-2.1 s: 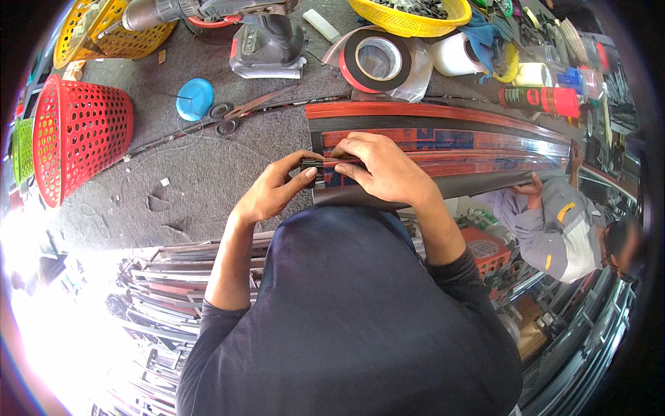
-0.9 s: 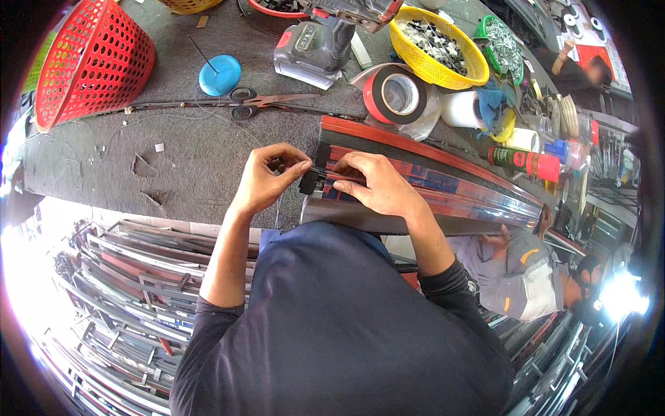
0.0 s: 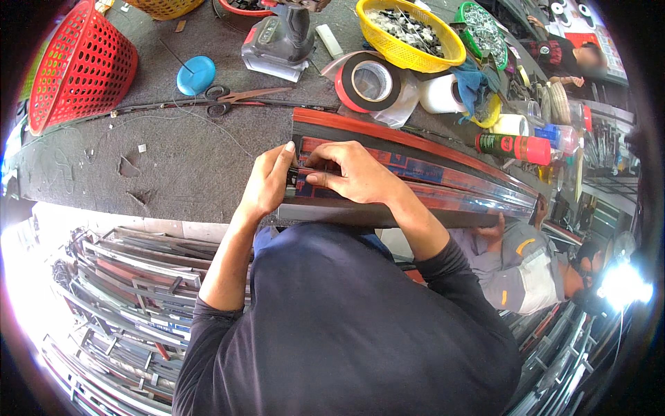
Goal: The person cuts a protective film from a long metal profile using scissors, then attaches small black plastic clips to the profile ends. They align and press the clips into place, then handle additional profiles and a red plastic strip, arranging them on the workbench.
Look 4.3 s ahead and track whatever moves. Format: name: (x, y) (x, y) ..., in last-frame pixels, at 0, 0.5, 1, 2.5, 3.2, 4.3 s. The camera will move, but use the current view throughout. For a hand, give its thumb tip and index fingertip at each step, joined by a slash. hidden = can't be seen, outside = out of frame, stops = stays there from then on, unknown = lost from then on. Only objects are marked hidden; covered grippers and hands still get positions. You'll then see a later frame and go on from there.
left hand: (292, 143)/(292, 166) (300, 192)/(290, 171) (303, 196)/(292, 192) (291, 173)/(287, 180) (269, 172)/(265, 176) (279, 127)/(298, 147)
right hand: (307, 179)/(308, 163) (291, 178)/(293, 158) (283, 175)/(293, 160) (295, 168)/(299, 153) (300, 180)/(299, 169) (295, 195)/(300, 182)

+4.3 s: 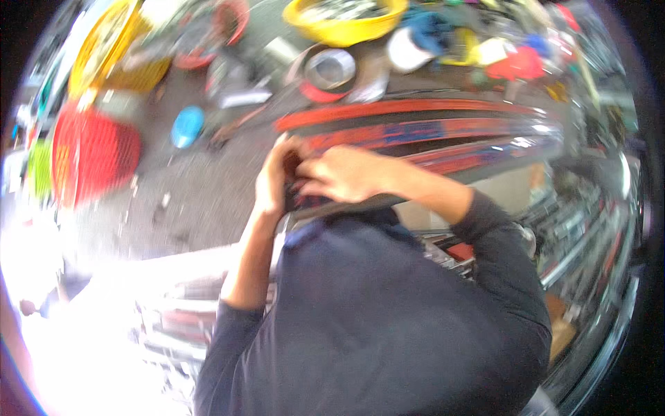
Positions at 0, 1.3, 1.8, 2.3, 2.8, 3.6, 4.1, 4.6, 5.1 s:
black-handled scissors: (237, 123) (237, 123) (237, 123) (243, 107) (268, 159) (264, 117) (247, 121) stops
film-covered metal profile with gray pleated screen: (442, 166) (437, 160) (380, 161) (387, 162) (384, 166) (384, 163) (428, 159) (422, 168) (430, 174)
thin gray cord: (238, 164) (238, 164) (238, 164) (238, 164) (238, 164) (238, 164) (238, 164) (260, 189) (261, 185)
left hand: (274, 140)/(298, 151) (319, 191)/(315, 184) (323, 183)/(320, 178) (332, 180)/(327, 179) (336, 182)/(330, 185) (334, 181)/(331, 184) (305, 200)/(298, 193) (267, 191)/(263, 187) (271, 187)/(265, 184)
right hand: (304, 194)/(308, 182) (311, 167)/(315, 155) (237, 152)/(240, 131) (237, 133)/(225, 117) (263, 168)/(257, 152) (265, 122)/(270, 111) (312, 173)/(324, 160) (312, 179)/(321, 167) (318, 182)/(329, 169)

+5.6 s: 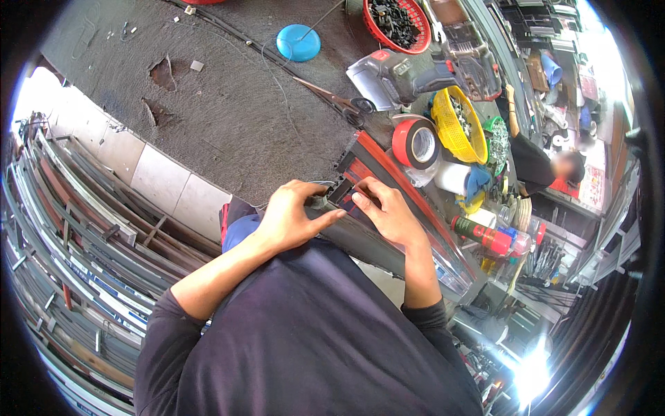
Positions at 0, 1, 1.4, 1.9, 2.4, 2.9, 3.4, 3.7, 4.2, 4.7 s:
black-handled scissors: (341, 102) (353, 164) (367, 168) (355, 179) (355, 182) (367, 175) (408, 148) (346, 178) (360, 175) (368, 168)
film-covered metal profile with gray pleated screen: (400, 248) (403, 233) (401, 235) (400, 237) (397, 240) (398, 234) (397, 232) (395, 234) stops
thin gray cord: (317, 183) (271, 198) stops
left hand: (339, 213)/(322, 190) (349, 204)/(339, 197) (350, 206)/(317, 188) (350, 208)/(314, 193) (351, 207)/(312, 195) (355, 207)/(311, 201) stops
right hand: (352, 197)/(357, 193) (364, 162)/(373, 151) (383, 165)/(383, 148) (370, 162)/(382, 165) (373, 171)/(386, 170) (371, 177)/(380, 172) (387, 186)/(398, 182) (363, 184)/(374, 182) (376, 184)/(391, 175) (377, 186)/(383, 175)

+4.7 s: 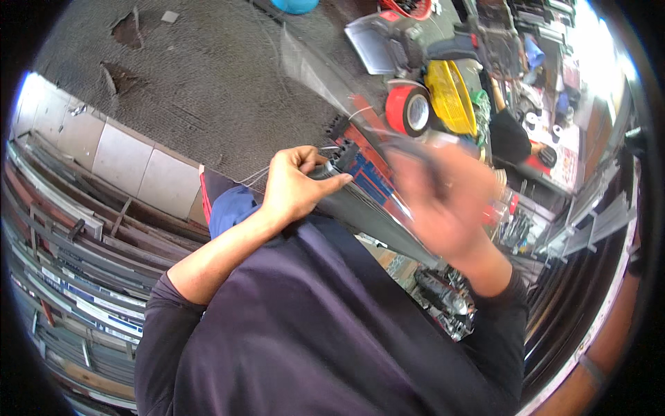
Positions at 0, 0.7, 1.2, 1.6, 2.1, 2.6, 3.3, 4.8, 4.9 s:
black-handled scissors: (387, 137) (349, 91) (337, 103) (337, 103) (337, 103) (337, 103) (337, 103) hidden hidden
film-covered metal profile with gray pleated screen: (378, 200) (342, 201) (348, 191) (340, 187) (341, 203) (384, 186) stops
thin gray cord: (258, 173) (258, 173) hidden hidden hidden (270, 123) (273, 129) hidden hidden
left hand: (344, 178)/(296, 173) (314, 170)/(275, 167) (306, 182)/(299, 157) (315, 179)/(311, 156) (301, 159)/(292, 140) (263, 103)/(258, 105) (249, 101)/(248, 107) (262, 95)/(253, 92) (314, 95)/(304, 92)
right hand: (385, 157)/(393, 145) (353, 129)/(358, 113) (411, 153)/(417, 142) (392, 161)/(398, 142) (325, 177)/(338, 151) (301, 207)/(334, 159) (300, 209)/(335, 162) (288, 249)/(288, 242) (292, 250)/(291, 246)

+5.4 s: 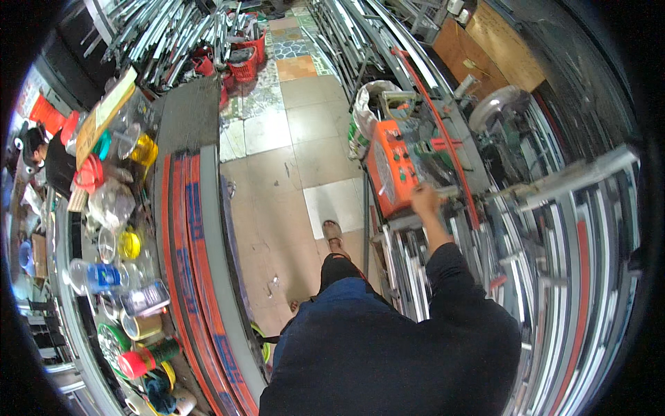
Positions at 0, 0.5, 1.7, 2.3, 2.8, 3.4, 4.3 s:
long red profile strip: (445, 135) (429, 110) (415, 90) (291, 61) (268, 80) (257, 74) (282, 128)
left hand: (202, 335)/(205, 331) (268, 289)/(273, 291) (269, 214)/(272, 222) (265, 54)/(267, 55) (271, 26)/(255, 16) (249, 54)/(227, 61) (342, 211)/(340, 214)
right hand: (412, 191)/(416, 189) (451, 175)/(463, 170) (433, 140)/(438, 142) (290, 31)/(285, 36) (254, 85)/(255, 86) (258, 83)/(238, 83) (287, 140)/(286, 137)

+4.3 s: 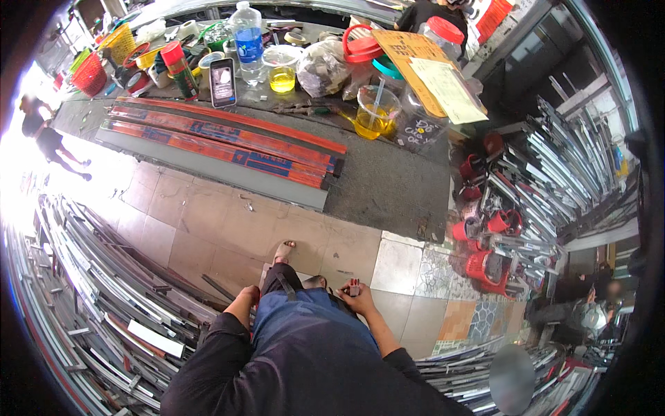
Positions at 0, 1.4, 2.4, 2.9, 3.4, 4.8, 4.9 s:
long red profile strip: (353, 290) (320, 202) (328, 240) stops
left hand: (258, 300)/(259, 297) (315, 174)/(319, 171) (321, 182)/(325, 172) (319, 181)/(324, 173) (319, 182)/(325, 173) (297, 223)/(303, 214) (299, 222)/(305, 214)
right hand: (337, 290)/(342, 290) (311, 215)/(325, 188) (319, 231)/(343, 208) (311, 231)/(335, 204) (312, 228)/(335, 202) (320, 238)/(319, 231) (319, 239)/(318, 232)

